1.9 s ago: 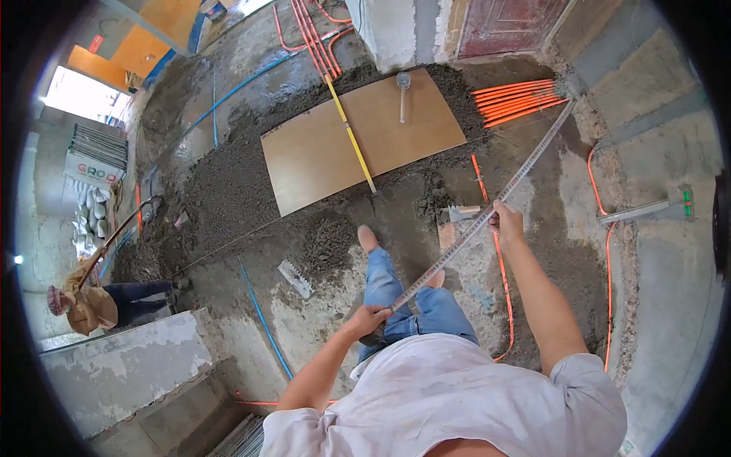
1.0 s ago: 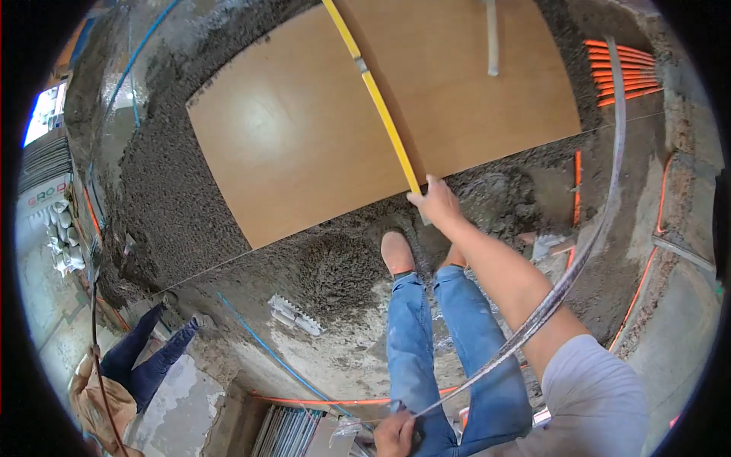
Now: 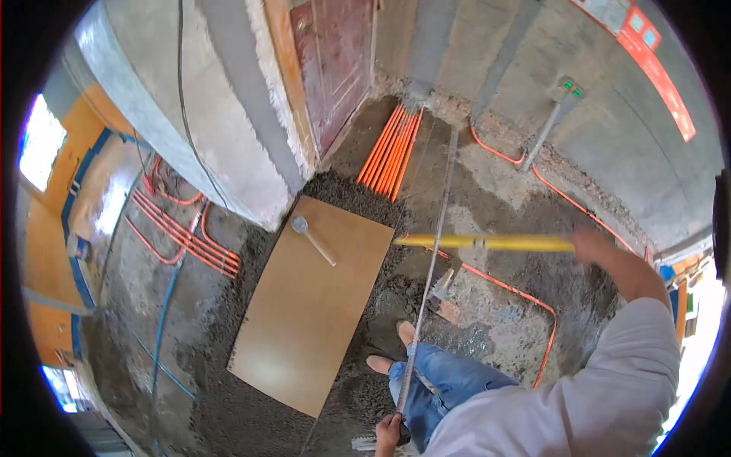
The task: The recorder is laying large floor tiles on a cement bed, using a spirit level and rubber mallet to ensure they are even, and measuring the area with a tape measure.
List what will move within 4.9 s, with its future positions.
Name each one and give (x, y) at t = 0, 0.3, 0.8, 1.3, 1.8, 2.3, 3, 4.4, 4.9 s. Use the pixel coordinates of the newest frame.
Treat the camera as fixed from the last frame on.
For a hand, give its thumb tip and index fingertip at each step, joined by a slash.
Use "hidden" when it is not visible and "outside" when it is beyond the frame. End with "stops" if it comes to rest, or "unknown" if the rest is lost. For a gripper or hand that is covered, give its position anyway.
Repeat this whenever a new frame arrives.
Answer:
tape measure with black case: (402, 434) (371, 441) (369, 439) (368, 445) (356, 447) (358, 440) (335, 399) (357, 448) (357, 394)
yellow spirit level: (485, 242) (585, 184) (597, 126) (570, 118) (564, 123) (553, 114) (560, 124) (441, 96) (441, 96)
left hand: (399, 416)/(402, 419) (369, 420)/(371, 423) (369, 425)/(375, 429) (363, 425)/(367, 429) (353, 428)/(357, 434) (358, 422)/(361, 428) (338, 390)/(337, 396) (351, 427)/(357, 430) (353, 376)/(357, 381)
right hand: (578, 255)/(569, 245) (591, 185)/(589, 178) (605, 128)/(601, 120) (588, 120)/(582, 108) (587, 121)/(578, 111) (576, 116)/(567, 106) (560, 117)/(559, 111) (440, 344)/(439, 342) (455, 356)/(454, 357)

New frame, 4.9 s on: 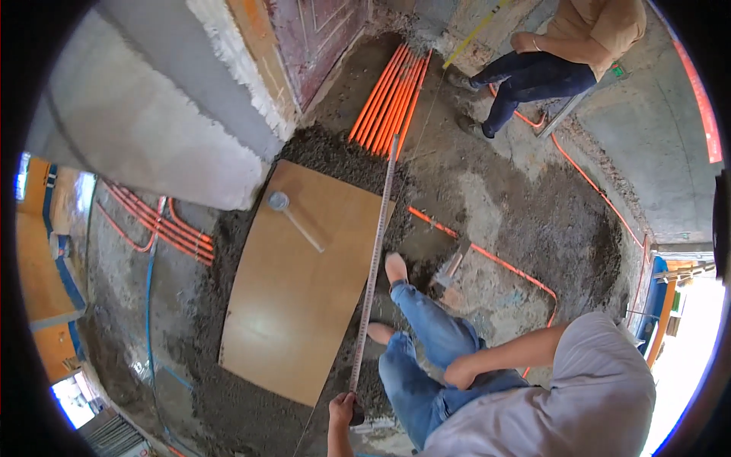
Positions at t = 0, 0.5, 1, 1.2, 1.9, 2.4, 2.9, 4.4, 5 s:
tape measure with black case: (356, 414) (340, 317) (339, 273) (338, 277) (352, 270) (341, 286) (349, 264) stops
left hand: (351, 395)/(355, 399) (341, 306)/(344, 311) (341, 258)/(344, 262) (340, 264)/(342, 268) (356, 256)/(358, 261) (343, 277)/(345, 280) (356, 250)/(358, 252) stops
right hand: (462, 386)/(460, 383) (355, 272)/(362, 280) (355, 211)/(356, 219) (372, 183)/(373, 191) (371, 203)/(370, 210) (386, 163)/(385, 169) (394, 157)/(393, 161) (393, 163)/(396, 165) (392, 165)/(393, 170)

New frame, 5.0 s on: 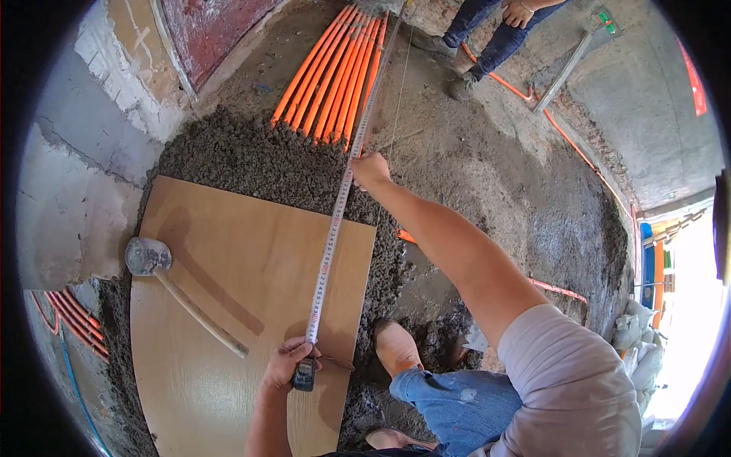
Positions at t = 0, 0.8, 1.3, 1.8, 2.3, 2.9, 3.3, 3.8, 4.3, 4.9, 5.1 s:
right hand: (353, 161)/(356, 171) (348, 163)/(350, 172) (352, 163)/(355, 167) (354, 161)/(357, 170) (351, 172)/(354, 180) (337, 280)/(348, 289) (329, 282)/(337, 297) (322, 285)/(329, 299) (322, 288)/(331, 302) (285, 268)/(286, 257) (282, 282)/(282, 273)

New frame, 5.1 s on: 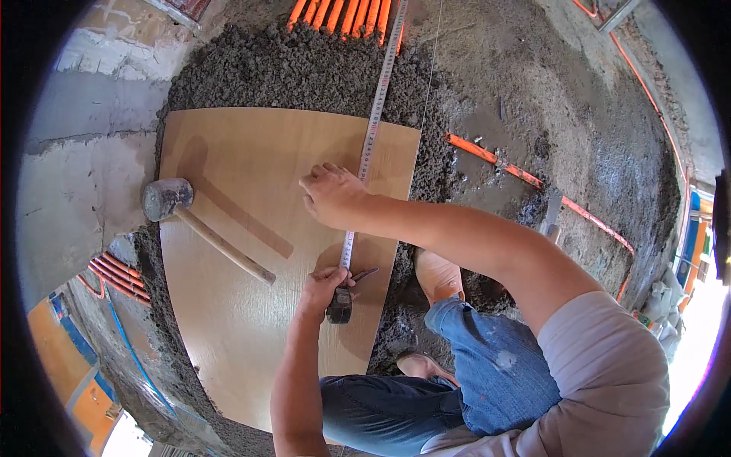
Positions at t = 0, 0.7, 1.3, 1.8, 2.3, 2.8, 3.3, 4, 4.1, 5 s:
tape measure with black case: (339, 305) (339, 305) (338, 306) (337, 305) (341, 309) (355, 311) (361, 292) (557, 155) (566, 152) hidden
large tan floor tile: (276, 266) (276, 266) (276, 266) (276, 266) (276, 266) (276, 266) (276, 266) (276, 266) (276, 266) (269, 329)
left hand: (343, 269)/(348, 275) (345, 269)/(349, 275) (343, 271)/(348, 277) (343, 271)/(348, 277) (346, 272)/(353, 279) (360, 269)/(371, 270) (342, 249)/(345, 239) (324, 252)/(330, 244) (263, 323)/(271, 324) (354, 399)/(365, 391)
right hand: (311, 199)/(312, 187) (310, 200)/(310, 190) (322, 222)/(330, 218) (370, 176)/(377, 185) (363, 142)/(365, 150) (354, 97)/(342, 119) (366, 238)/(365, 230) (565, 149)/(563, 152) (557, 160)/(562, 155) (322, 51)/(326, 51)

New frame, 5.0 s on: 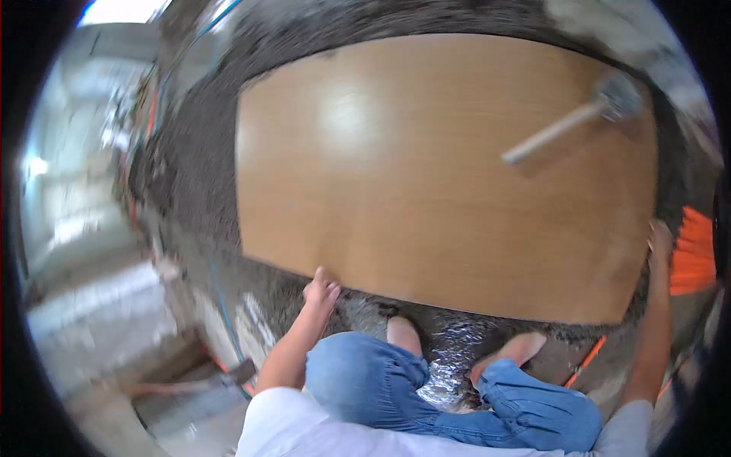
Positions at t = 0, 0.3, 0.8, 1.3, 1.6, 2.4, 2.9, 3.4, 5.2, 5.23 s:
rubber mallet with wooden handle: (574, 120) (574, 120) (574, 120) (574, 120) (574, 120) (574, 120) (574, 120) (574, 120) (591, 47) (586, 58)
large tan floor tile: (445, 171) (416, 184) (423, 169) (424, 171) (425, 170) (412, 181) (415, 191) (451, 185) (367, 198) (359, 194)
left hand: (332, 263)/(339, 268) (316, 266)/(325, 266) (319, 264)/(325, 263) (317, 267)/(324, 266) (316, 267)/(324, 266) (313, 265)/(322, 262) (316, 263)/(325, 262) (324, 261)/(330, 257) (321, 263)/(331, 260) (320, 266)/(330, 262)
right hand: (667, 222)/(665, 223) (669, 207)/(664, 207) (673, 202)/(669, 202) (672, 206)/(668, 205) (674, 209)/(669, 206) (669, 204)/(665, 205) (672, 196)/(668, 198) (671, 202)/(665, 200) (594, 61)/(586, 71) (591, 60)/(585, 73)

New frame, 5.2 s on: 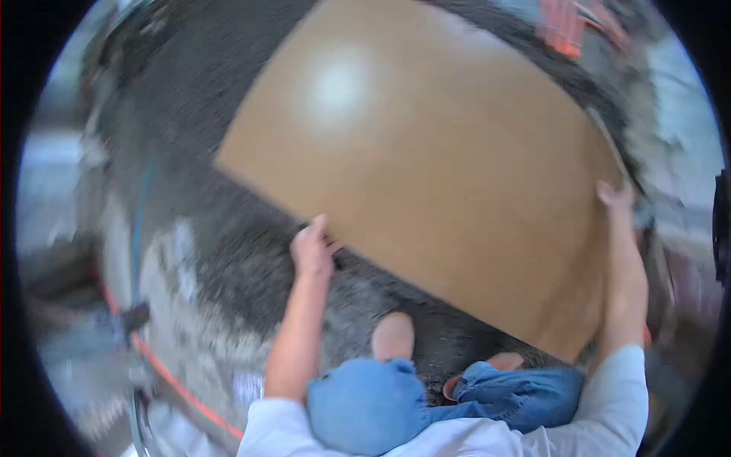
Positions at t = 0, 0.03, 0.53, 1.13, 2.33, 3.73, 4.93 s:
rubber mallet with wooden handle: (619, 166) (610, 169) (623, 177) (591, 238) (392, 106) (585, 212) (560, 220)
large tan floor tile: (428, 171) (419, 163) (463, 165) (433, 182) (441, 163) stops
left hand: (312, 220)/(321, 221) (309, 222)/(318, 222) (299, 219)/(308, 222) (311, 217)/(317, 226) (321, 220)/(326, 231) (548, 207)/(563, 184) (539, 186)/(555, 163)
right hand: (614, 174)/(601, 175) (613, 172)/(598, 176) (635, 178)/(615, 172) (599, 213)/(593, 223) (370, 95)/(373, 109) (614, 262)/(599, 256) (527, 366)/(526, 360)

